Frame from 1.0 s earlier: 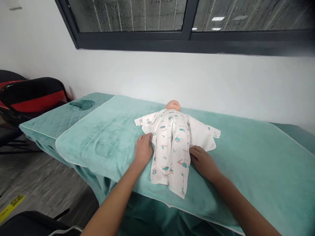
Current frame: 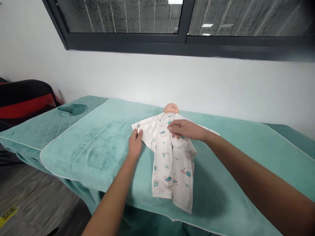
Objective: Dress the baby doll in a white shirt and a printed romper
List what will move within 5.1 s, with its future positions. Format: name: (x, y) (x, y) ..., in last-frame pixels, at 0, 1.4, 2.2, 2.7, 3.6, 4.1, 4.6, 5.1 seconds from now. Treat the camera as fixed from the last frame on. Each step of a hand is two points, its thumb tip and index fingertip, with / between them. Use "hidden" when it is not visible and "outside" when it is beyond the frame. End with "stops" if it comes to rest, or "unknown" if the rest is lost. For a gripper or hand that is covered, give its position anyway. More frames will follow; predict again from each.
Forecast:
printed white button-up shirt: (178, 136) (171, 129) (171, 127) (171, 127) (171, 128) (171, 130) (171, 127) (170, 127)
left hand: (142, 130)/(140, 137) (164, 125)/(167, 128) (172, 111)/(173, 112) (172, 110)/(173, 111) (171, 113)/(170, 109) (167, 115)/(172, 114) (168, 116)/(169, 118) (172, 116)/(170, 120)
right hand: (170, 130)/(169, 132) (179, 110)/(181, 117) (175, 110)/(174, 112) (172, 113)/(172, 113) (170, 115)/(173, 112) (176, 115)/(173, 115) (171, 118)/(175, 121) (174, 118)/(174, 120)

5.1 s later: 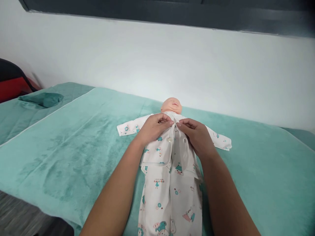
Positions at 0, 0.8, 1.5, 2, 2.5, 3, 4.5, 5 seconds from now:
left hand: (175, 122)/(172, 127) (175, 126)/(173, 122) (171, 141)/(171, 143) (174, 141)/(172, 143) (174, 141)/(173, 141) (174, 141)/(173, 142) (173, 144)/(174, 142) (171, 142)/(171, 139)
right hand: (178, 124)/(177, 126) (172, 133)/(174, 125) (171, 147)/(183, 154) (176, 140)/(182, 150) (176, 140)/(183, 151) (175, 142)/(180, 151) (172, 148)/(177, 144) (175, 141)/(176, 145)

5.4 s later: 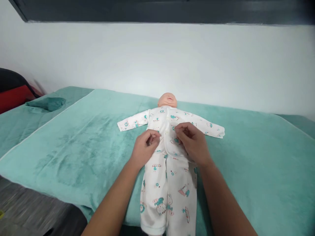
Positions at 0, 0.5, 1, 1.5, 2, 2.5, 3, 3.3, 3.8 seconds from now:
baby doll in printed romper: (168, 147) (168, 147) (168, 147) (168, 147) (168, 147) (168, 147) (167, 141) (170, 134) (170, 135)
printed white button-up shirt: (168, 129) (168, 129) (168, 129) (168, 129) (168, 129) (168, 129) (168, 126) (170, 121) (170, 120)
left hand: (158, 138)/(159, 139) (147, 174)/(151, 170) outside outside/(163, 235) outside (129, 186)/(131, 183) (157, 133)/(157, 126) (152, 124)/(150, 118) (123, 120)/(128, 115)
right hand: (176, 131)/(175, 132) (191, 182)/(191, 181) outside outside outside (205, 167)/(203, 163) (188, 130)/(186, 126) (190, 130)/(188, 124) (208, 124)/(207, 118)

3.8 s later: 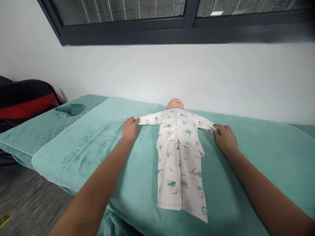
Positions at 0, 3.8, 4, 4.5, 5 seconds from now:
crumpled white cloth: hidden (262, 174) (276, 177) stops
left hand: (135, 124)/(139, 120) (170, 198)/(179, 183) (162, 188)/(168, 177) (167, 189)/(170, 178) (168, 192)/(166, 179)
right hand: (215, 131)/(214, 125) (277, 180)/(283, 166) (236, 196)/(232, 171) (220, 221)/(210, 211) (189, 207)/(185, 192)

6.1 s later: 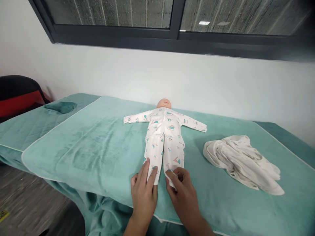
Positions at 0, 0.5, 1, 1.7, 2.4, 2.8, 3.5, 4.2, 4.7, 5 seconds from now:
printed white button-up shirt: (165, 121) (165, 121) (165, 121) (165, 121) (163, 124) (162, 122) (162, 120) (163, 119) (170, 123) (174, 127)
left hand: (152, 180)/(158, 169) (151, 181)/(159, 169) (152, 150)/(153, 140) (158, 113)/(160, 113) (160, 110)/(165, 108) (162, 113)/(165, 113) (163, 120)/(165, 119) (165, 122)/(162, 122) (155, 113)/(149, 115) (147, 112)/(147, 111)
right hand: (172, 182)/(166, 173) (172, 181)/(166, 173) (181, 161)/(178, 154) (169, 109)/(170, 113) (169, 109)/(168, 110) (165, 111)/(164, 113) (165, 115)/(166, 120) (164, 115)/(162, 118) (171, 111)/(172, 116) (171, 115)/(175, 114)

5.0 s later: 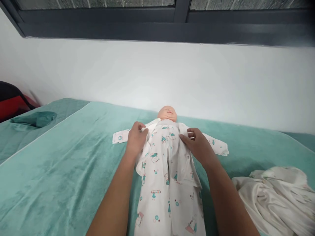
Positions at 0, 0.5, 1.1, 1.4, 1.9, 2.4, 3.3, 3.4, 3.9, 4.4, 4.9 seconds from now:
baby doll in printed romper: (168, 163) (168, 163) (168, 163) (168, 163) (162, 161) (172, 156) (166, 160) (166, 160) (169, 159) (170, 161) (165, 157)
printed white button-up shirt: (186, 154) (198, 150) (194, 154) (195, 160) (195, 145) (145, 151) (141, 153) (141, 152) (195, 155) (197, 157) (193, 152)
left hand: (145, 130)/(145, 129) (127, 136)/(133, 126) (142, 127)/(145, 125) (141, 127)/(143, 129) (141, 127)/(142, 131) (136, 127)/(140, 128) (140, 133)/(144, 125) (137, 133)/(141, 126) (148, 129)/(153, 120) (191, 134)/(191, 133) (180, 122)/(181, 119)
right hand: (180, 135)/(184, 132) (206, 135)/(203, 131) (194, 133)/(189, 129) (178, 125)/(175, 120) (147, 133)/(148, 132) (157, 124)/(158, 123) (155, 125)/(151, 125) (163, 121)/(158, 122) (197, 134)/(193, 127) (198, 132)/(195, 127) (209, 134)/(210, 128)

